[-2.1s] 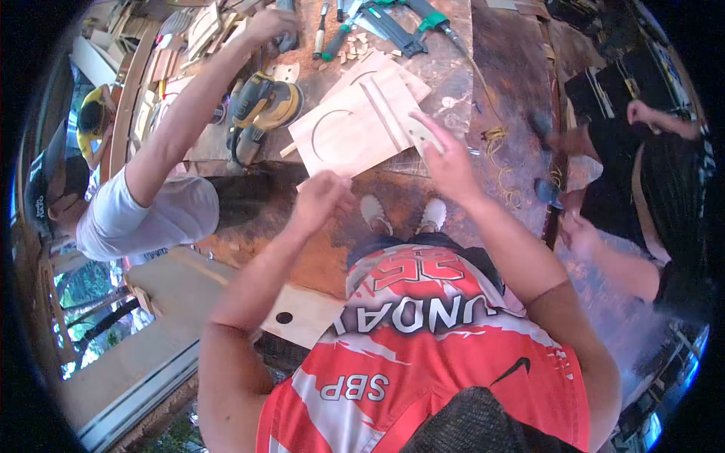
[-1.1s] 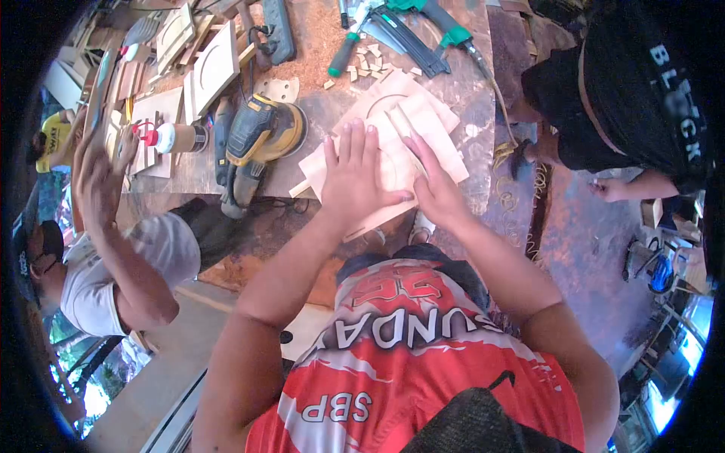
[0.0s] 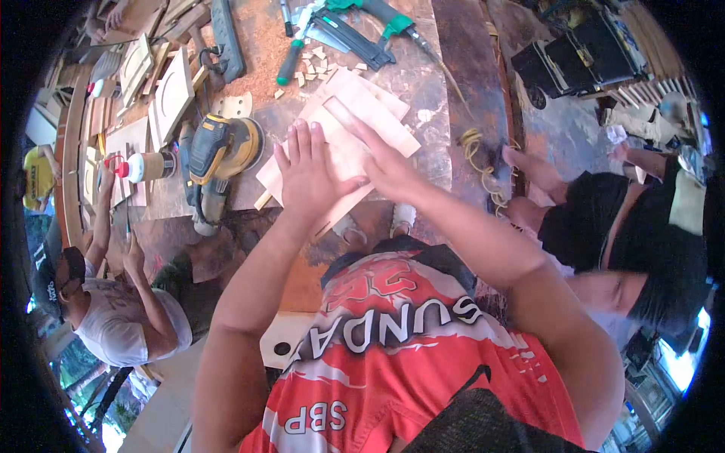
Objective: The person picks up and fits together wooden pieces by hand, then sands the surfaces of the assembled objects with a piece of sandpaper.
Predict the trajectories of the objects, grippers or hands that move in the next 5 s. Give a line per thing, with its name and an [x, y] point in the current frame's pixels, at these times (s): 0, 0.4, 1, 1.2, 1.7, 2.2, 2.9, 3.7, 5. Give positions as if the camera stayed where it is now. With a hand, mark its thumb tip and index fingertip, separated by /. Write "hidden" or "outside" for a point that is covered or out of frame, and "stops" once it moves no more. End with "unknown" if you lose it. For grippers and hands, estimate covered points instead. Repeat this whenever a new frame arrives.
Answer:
folded sandpaper disc: [356, 131] [361, 138] [314, 97] [365, 143] [341, 118] [388, 153] [447, 202] [320, 103] [326, 106]
right hand: [362, 154]/[353, 110] [371, 154]/[354, 114] [332, 122]/[316, 85] [370, 157]/[361, 112] [355, 138]/[343, 96] [344, 129]/[330, 87] [458, 220]/[450, 182] [333, 114]/[318, 85] [340, 124]/[326, 90]

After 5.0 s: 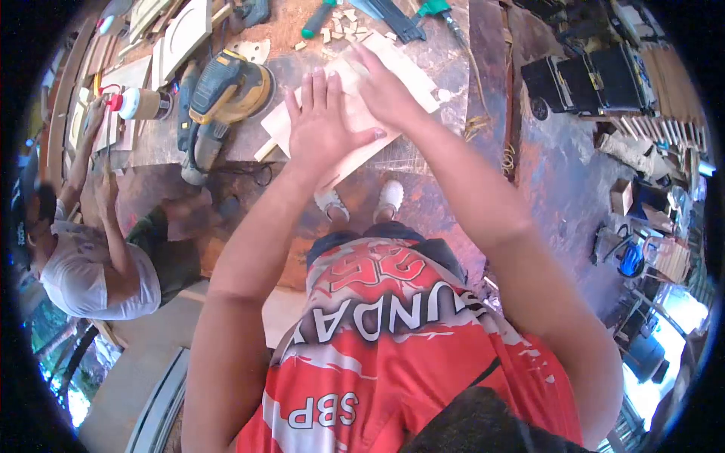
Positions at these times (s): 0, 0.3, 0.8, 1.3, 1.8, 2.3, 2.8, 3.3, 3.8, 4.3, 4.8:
folded sandpaper disc: [356, 62] [348, 55] [355, 64] [389, 114] hidden hidden hidden hidden [402, 115] [404, 101] [403, 95]
left hand: [378, 128]/[332, 70] [380, 130]/[335, 68] [380, 135]/[339, 71] [378, 135]/[337, 72] [375, 136]/[341, 74] [373, 136]/[344, 71] [373, 137]/[346, 74] [380, 135]/[341, 73] [377, 133]/[336, 72] [378, 133]/[333, 72] [378, 125]/[332, 66]
right hand: [366, 83]/[359, 46] [365, 73]/[355, 32] [369, 83]/[358, 43] [400, 127]/[388, 86] [364, 82]/[365, 48] [352, 67]/[351, 37] [367, 78]/[363, 43] [379, 113]/[373, 76] [409, 115]/[399, 91] [398, 114]/[393, 98] [399, 102]/[392, 94]

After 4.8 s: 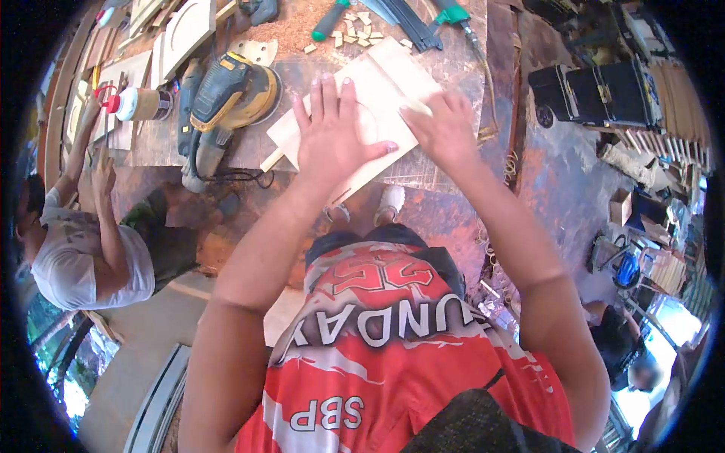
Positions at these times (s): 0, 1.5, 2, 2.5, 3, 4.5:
folded sandpaper disc: [418, 110] [374, 57] [399, 86] [422, 117] [427, 124] [500, 220]
wooden panel with circular groove: [356, 118] [354, 123] [344, 127] [350, 124] [363, 121] [388, 123]
left hand: [391, 141]/[346, 76] [391, 144]/[345, 79] [392, 147]/[343, 82] [391, 145]/[342, 81] [391, 140]/[346, 76] [436, 172]/[417, 134]
right hand: [414, 118]/[406, 108] [377, 74]/[369, 67] [403, 105]/[397, 99] [418, 122]/[410, 111] [419, 127]/[411, 117] [496, 227]/[496, 216]

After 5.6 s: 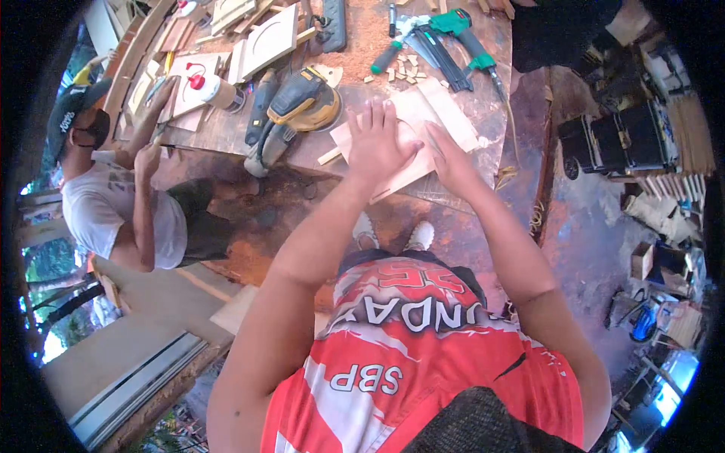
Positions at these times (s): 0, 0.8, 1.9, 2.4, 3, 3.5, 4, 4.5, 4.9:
folded sandpaper disc: [431, 142] [413, 106] [399, 98] [438, 127] [423, 89] [444, 123] [440, 122] [432, 104] [431, 95]
right hand: [437, 148]/[427, 120] [420, 114]/[412, 90] [408, 99]/[395, 83] [443, 128]/[433, 112] [423, 100]/[422, 93] [445, 129]/[440, 122] [439, 130]/[443, 110] [428, 109]/[442, 100] [425, 101]/[439, 93]

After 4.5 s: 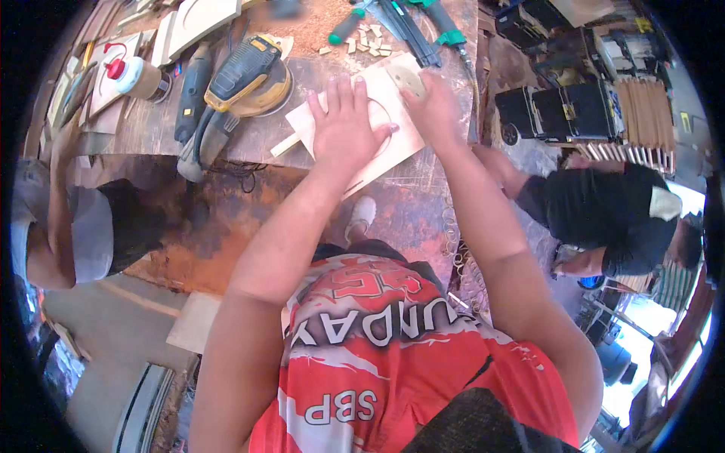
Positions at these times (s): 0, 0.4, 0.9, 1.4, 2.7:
folded sandpaper disc: [408, 82] [402, 70] [399, 60] [414, 91] [435, 133]
right hand: [403, 87]/[419, 78] [395, 77]/[411, 68] [390, 67]/[407, 64] [410, 100]/[425, 94] [430, 140]/[446, 137]

